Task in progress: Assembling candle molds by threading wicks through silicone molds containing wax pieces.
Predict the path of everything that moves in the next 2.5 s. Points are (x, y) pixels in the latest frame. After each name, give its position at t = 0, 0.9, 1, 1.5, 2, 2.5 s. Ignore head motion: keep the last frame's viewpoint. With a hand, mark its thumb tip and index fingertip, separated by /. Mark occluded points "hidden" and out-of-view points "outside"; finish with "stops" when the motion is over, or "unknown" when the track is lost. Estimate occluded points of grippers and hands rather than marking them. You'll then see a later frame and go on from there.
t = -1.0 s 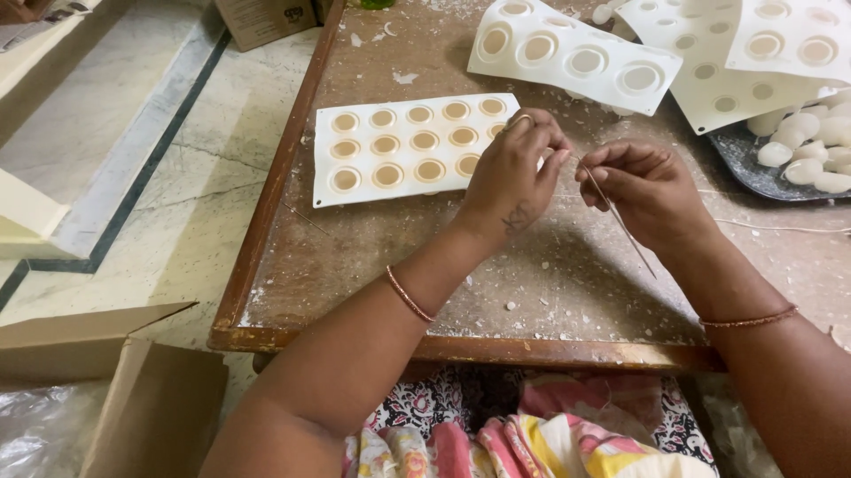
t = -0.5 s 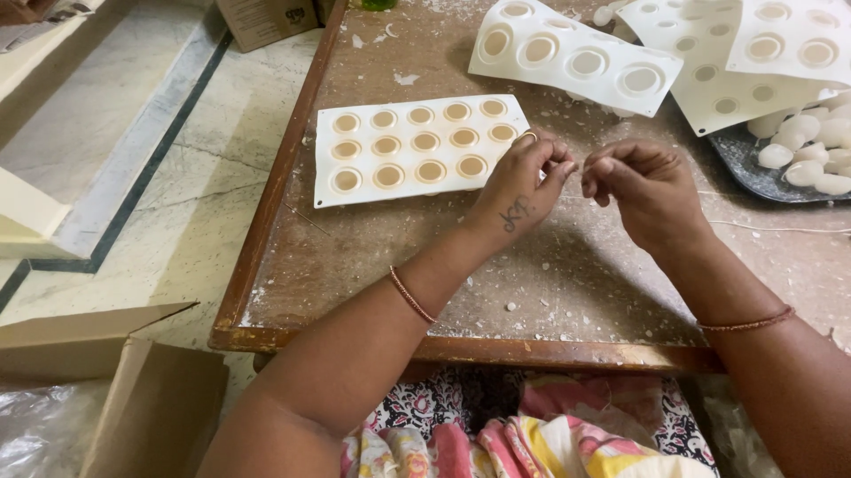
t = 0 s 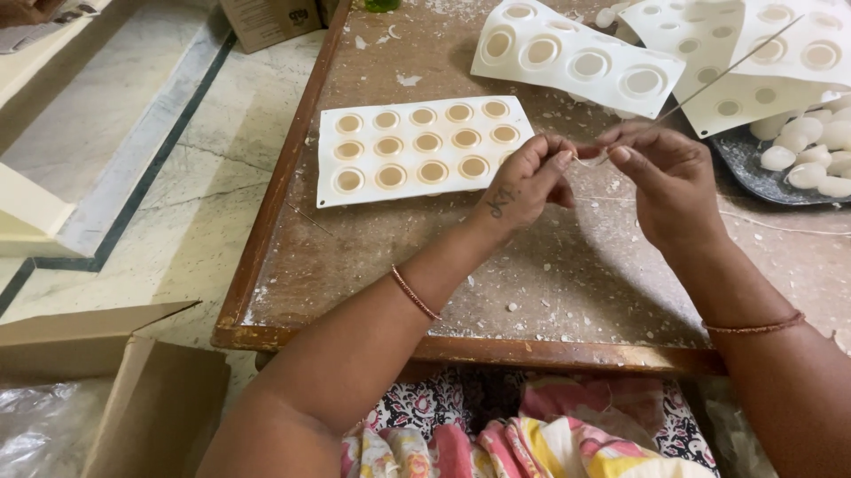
long metal needle: (718, 77) (641, 95) (634, 97) (563, 135) (539, 169) (539, 172)
left hand: (570, 154)/(580, 157) (527, 151)/(520, 146) (533, 187)/(518, 173) (519, 148)/(514, 154) (483, 101)/(491, 109) (484, 102)/(490, 113)
right hand: (618, 158)/(619, 153) (601, 155)/(604, 153) (599, 156)/(601, 146) (577, 191)/(568, 175) (569, 214)/(553, 189) (573, 214)/(554, 193)

